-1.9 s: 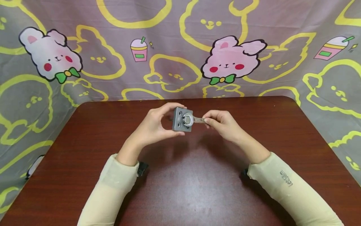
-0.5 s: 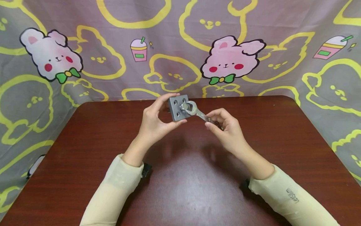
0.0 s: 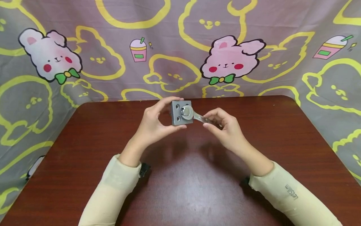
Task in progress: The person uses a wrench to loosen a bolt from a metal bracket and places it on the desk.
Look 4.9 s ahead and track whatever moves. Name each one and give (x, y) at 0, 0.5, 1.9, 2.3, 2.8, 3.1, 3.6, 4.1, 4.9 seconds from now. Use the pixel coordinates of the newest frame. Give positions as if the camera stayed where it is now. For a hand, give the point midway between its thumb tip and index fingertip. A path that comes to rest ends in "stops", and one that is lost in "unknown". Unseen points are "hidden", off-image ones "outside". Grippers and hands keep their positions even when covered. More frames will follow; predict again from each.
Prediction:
gray square metal bracket: (182, 112) (180, 135) (178, 108) (179, 113) (174, 142) (172, 155) (180, 131) (179, 108) (182, 125)
silver hex bolt: (186, 112) (186, 135) (184, 107) (184, 113) (179, 143) (177, 154) (185, 131) (184, 108) (187, 125)
silver combination wrench: (207, 121) (212, 127) (204, 122) (202, 124) (205, 135) (203, 139) (217, 127) (209, 119) (206, 127)
left hand: (182, 114) (182, 136) (180, 109) (180, 115) (176, 143) (175, 155) (182, 133) (181, 110) (183, 127)
right hand: (204, 122) (205, 131) (202, 123) (199, 127) (197, 140) (196, 146) (209, 130) (207, 120) (201, 129)

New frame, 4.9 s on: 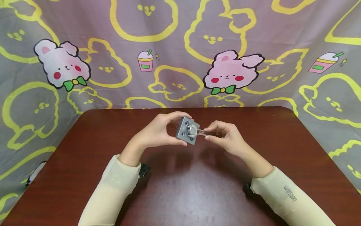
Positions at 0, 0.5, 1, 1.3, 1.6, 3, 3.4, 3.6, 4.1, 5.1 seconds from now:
gray square metal bracket: (187, 131) (186, 150) (184, 141) (184, 141) (184, 140) (182, 132) (185, 130) (185, 130) (186, 129) (192, 127)
silver hex bolt: (192, 131) (190, 151) (188, 141) (188, 141) (187, 140) (186, 133) (188, 131) (189, 130) (189, 131) (194, 130)
silver combination wrench: (210, 134) (210, 142) (223, 133) (228, 134) (229, 135) (234, 140) (231, 141) (232, 140) (231, 140) (234, 139)
left hand: (188, 132) (187, 151) (185, 142) (184, 142) (185, 142) (185, 134) (187, 131) (187, 131) (188, 131) (196, 130)
right hand: (204, 135) (203, 146) (216, 136) (219, 136) (219, 138) (223, 145) (223, 144) (223, 143) (219, 136) (196, 128)

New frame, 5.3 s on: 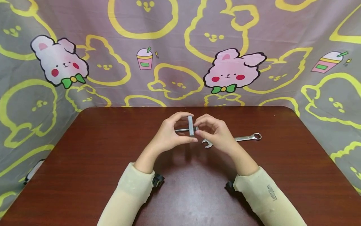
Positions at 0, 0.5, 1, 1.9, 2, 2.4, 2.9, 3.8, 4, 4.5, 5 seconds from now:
gray square metal bracket: (191, 126) (192, 128) (193, 128) (192, 127) (192, 127) (190, 126) (193, 127) (192, 127) (192, 132) (194, 141) (192, 138)
silver hex bolt: (195, 129) (196, 129) (196, 129) (196, 129) (197, 129) (195, 128) (197, 129) (197, 129) (197, 133) (198, 142) (198, 139)
left hand: (195, 129) (195, 130) (195, 131) (195, 129) (195, 129) (194, 128) (196, 129) (195, 131) (196, 135) (197, 142) (196, 140)
right hand: (195, 130) (198, 129) (197, 129) (198, 125) (199, 125) (196, 129) (198, 126) (197, 129) (199, 131) (198, 141) (199, 140)

